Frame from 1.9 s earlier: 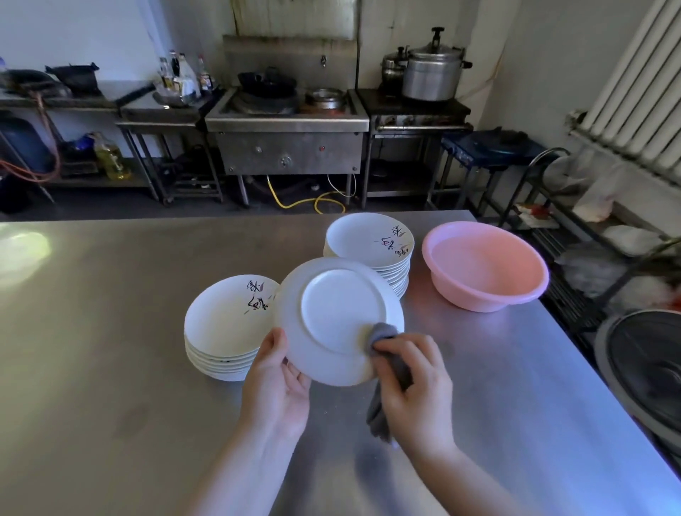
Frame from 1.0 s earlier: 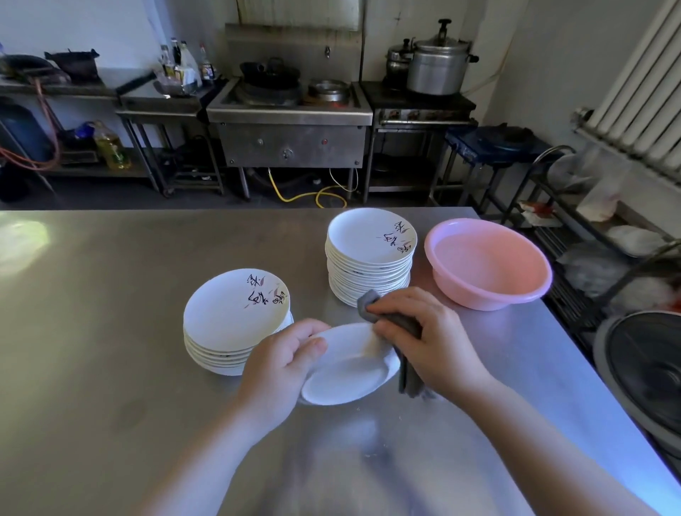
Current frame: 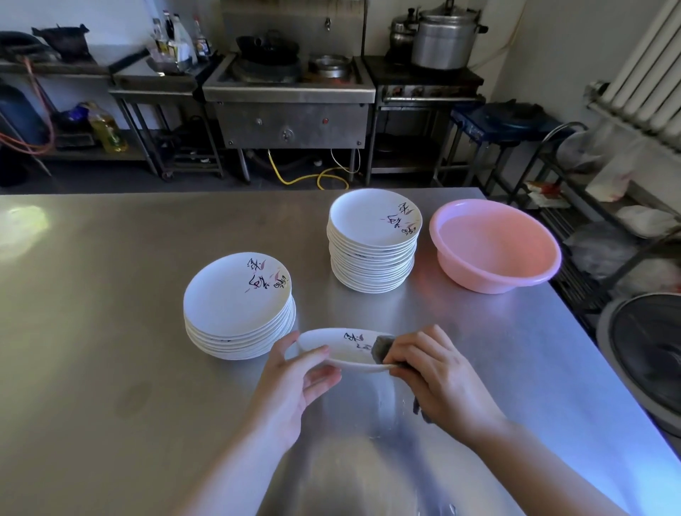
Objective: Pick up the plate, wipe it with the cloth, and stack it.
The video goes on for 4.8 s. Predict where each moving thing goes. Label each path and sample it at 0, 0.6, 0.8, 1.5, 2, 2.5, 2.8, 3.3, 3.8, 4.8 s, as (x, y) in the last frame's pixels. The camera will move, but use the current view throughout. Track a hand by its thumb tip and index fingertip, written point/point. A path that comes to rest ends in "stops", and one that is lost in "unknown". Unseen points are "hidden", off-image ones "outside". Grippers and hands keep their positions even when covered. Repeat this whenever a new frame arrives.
gray cloth: (392, 355) (426, 380) (422, 376) (423, 297) (432, 292) (443, 297) (453, 336) (374, 421) (286, 461) (271, 440)
white plate with calligraphy: (349, 349) (351, 344) (349, 333) stops
white plate with calligraphy: (376, 218) (376, 218) (376, 218) (376, 218) (376, 215) (374, 214) (362, 262) (287, 417) (240, 475) (235, 474)
left hand: (329, 352)/(308, 331) (335, 373)/(310, 335) (337, 362)/(315, 326) (347, 234)/(340, 226) (348, 228)/(331, 224) (341, 224)/(329, 210) (319, 282)/(309, 262) (238, 443)/(228, 416) (193, 481)/(192, 455) outside/(193, 419)
right hand: (393, 360)/(389, 361) (410, 367)/(406, 356) (404, 363)/(399, 353) (410, 286)/(407, 274) (419, 284)/(415, 273) (428, 285)/(428, 274) (437, 323)/(439, 309) (366, 408)/(358, 394) (277, 471)/(271, 445) (285, 466)/(268, 452)

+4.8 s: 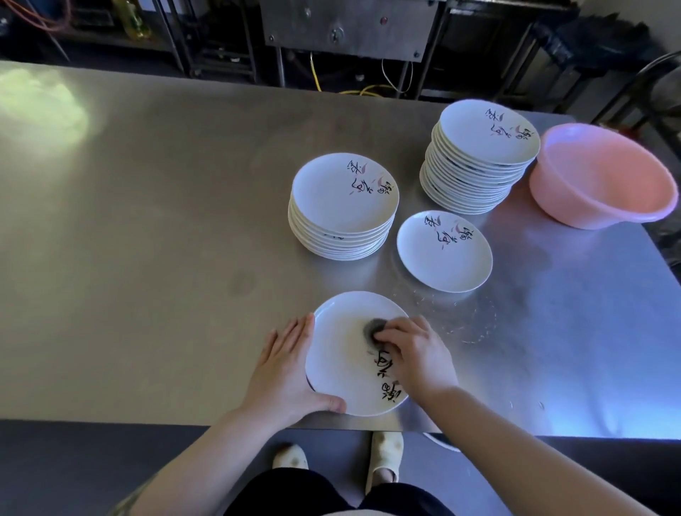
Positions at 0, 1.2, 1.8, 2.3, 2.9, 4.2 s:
gray cloth: (376, 333) (378, 308) (384, 325) (386, 318) (387, 325) (452, 310)
white plate with calligraphy: (360, 353) (361, 337) (360, 334) (365, 328) (363, 326) (386, 301)
left hand: (347, 407)/(310, 305) (354, 390)/(361, 320) (365, 395)/(361, 321) (354, 385)/(358, 319) (356, 380)/(364, 322) (342, 297)/(343, 286)
right hand: (389, 355)/(375, 342) (397, 336)/(383, 324) (400, 339)/(388, 337) (407, 329)/(391, 326) (406, 336)/(394, 334) (423, 293)/(423, 295)

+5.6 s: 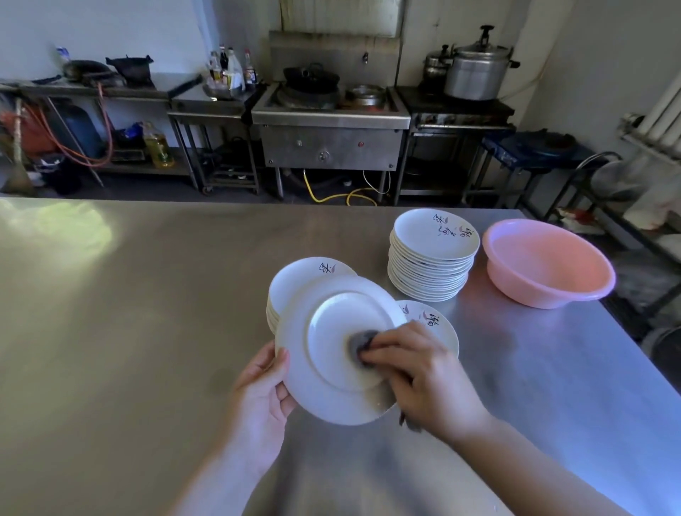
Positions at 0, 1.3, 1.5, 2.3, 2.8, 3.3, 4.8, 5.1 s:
gray cloth: (367, 351) (405, 318) (411, 322) (347, 344) (402, 266) (434, 307) (495, 383) (514, 378)
white plate with calligraphy: (345, 349) (356, 360) (336, 322) (344, 267) (353, 324) (353, 345) (410, 342) (423, 341)
left hand: (288, 355)/(303, 337) (315, 346)/(315, 325) (278, 321)/(283, 304) (300, 287)/(300, 272) (308, 320)/(312, 298) (320, 324)/(330, 320) (396, 376)/(362, 329) (414, 371)/(381, 328)
right hand: (381, 353)/(363, 350) (379, 293)/(378, 284) (397, 298)/(399, 289) (333, 326)/(335, 317) (384, 257)/(381, 250) (412, 281)/(411, 271) (476, 362)/(486, 354) (494, 361)/(503, 352)

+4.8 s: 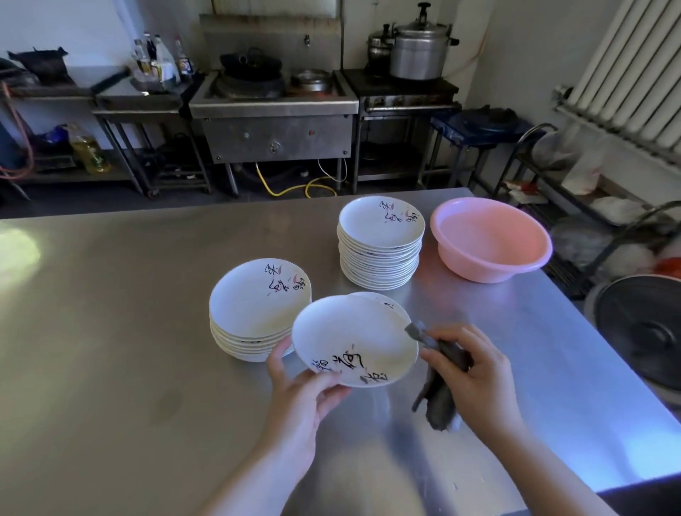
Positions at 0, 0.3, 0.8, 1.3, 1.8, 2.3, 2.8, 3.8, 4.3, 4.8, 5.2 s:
gray cloth: (438, 372) (457, 363) (463, 359) (453, 365) (460, 339) (461, 334) (475, 363) (337, 430) (282, 494) (303, 484) (323, 393)
white plate with calligraphy: (355, 340) (372, 335) (364, 330) stops
white plate with calligraphy: (382, 221) (382, 221) (382, 221) (382, 221) (384, 221) (383, 216) (369, 286) (312, 460) (321, 455) stops
left hand: (341, 379)/(304, 334) (365, 368)/(330, 328) (357, 356)/(330, 323) (356, 359)/(343, 330) (371, 230)/(349, 239) (356, 224)/(348, 224) (330, 308)/(316, 283) outside/(263, 419) outside/(260, 420) outside/(263, 420) outside/(307, 423)
right hand: (420, 352)/(428, 343) (439, 348)/(446, 339) (444, 344)/(452, 332) (434, 350)/(442, 335) (441, 325)/(449, 310) (445, 317)/(453, 307) (462, 345)/(466, 333) (339, 442)/(324, 422) (300, 511)/(285, 512) (326, 492)/(307, 497) (332, 403)/(323, 398)

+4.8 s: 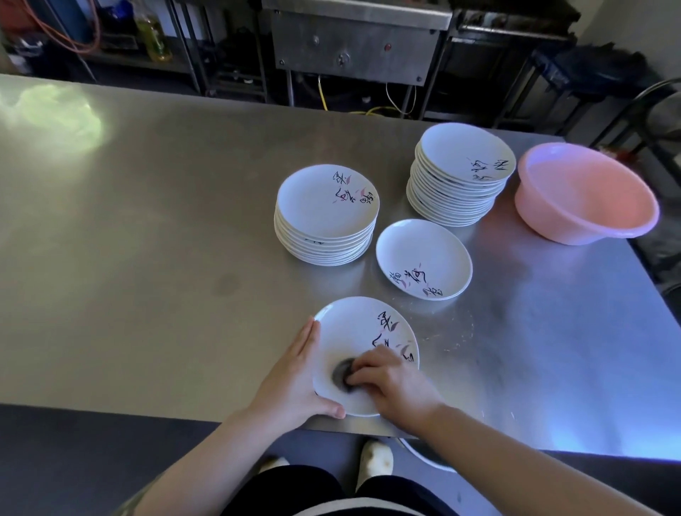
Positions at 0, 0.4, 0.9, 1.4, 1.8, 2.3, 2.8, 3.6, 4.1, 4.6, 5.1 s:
gray cloth: (345, 375) (375, 304) (384, 322) (375, 332) (372, 328) (359, 333) (349, 359) (342, 363) (356, 343) (447, 287) (472, 248)
white plate with calligraphy: (365, 355) (365, 355) (364, 347) (348, 332) (347, 331) (327, 331) (322, 331) (326, 327) (334, 312) (367, 277) (368, 279)
left hand: (346, 410)/(315, 314) (342, 403)/(357, 326) (376, 396)/(360, 327) (365, 383)/(345, 315) (332, 378)/(341, 312) (309, 379)/(327, 323) (317, 385)/(326, 319) (328, 379)/(329, 318) (320, 350)/(329, 331) (306, 279)/(322, 268) (319, 274)/(321, 267)
right hand: (364, 386)/(347, 386) (382, 315)/(375, 308) (397, 342)/(384, 333) (391, 345)/(377, 342) (385, 338)/(374, 337) (376, 348)/(361, 345) (348, 374)/(347, 369) (348, 384)/(340, 369) (357, 347)/(359, 345) (413, 266)/(410, 264) (472, 210)/(466, 208)

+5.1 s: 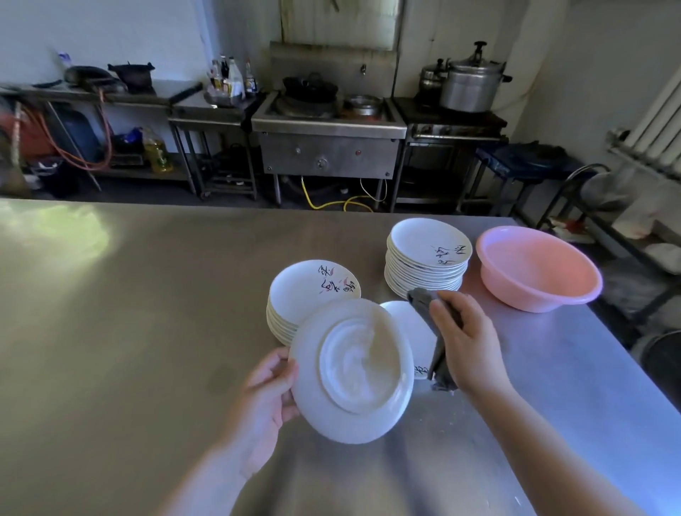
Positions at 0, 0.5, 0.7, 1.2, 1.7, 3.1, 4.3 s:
gray cloth: (437, 332) (339, 343) (382, 327) (406, 295) (352, 308) (390, 351) (414, 347)
white plate with calligraphy: (351, 370) (360, 348) (356, 339) (364, 353) (351, 374) (339, 280) (352, 362)
left hand: (310, 367)/(311, 360) (303, 344)/(315, 323) (301, 336)/(306, 316) (317, 335)/(321, 321) (325, 352)/(328, 335) (285, 294)/(289, 281) (330, 334)/(346, 330)
right hand: (433, 300)/(426, 300) (353, 356)/(333, 348) (392, 335)/(376, 327) (385, 285)/(378, 272) (351, 316)/(342, 309) (382, 330)/(382, 323) (377, 329)/(373, 311)

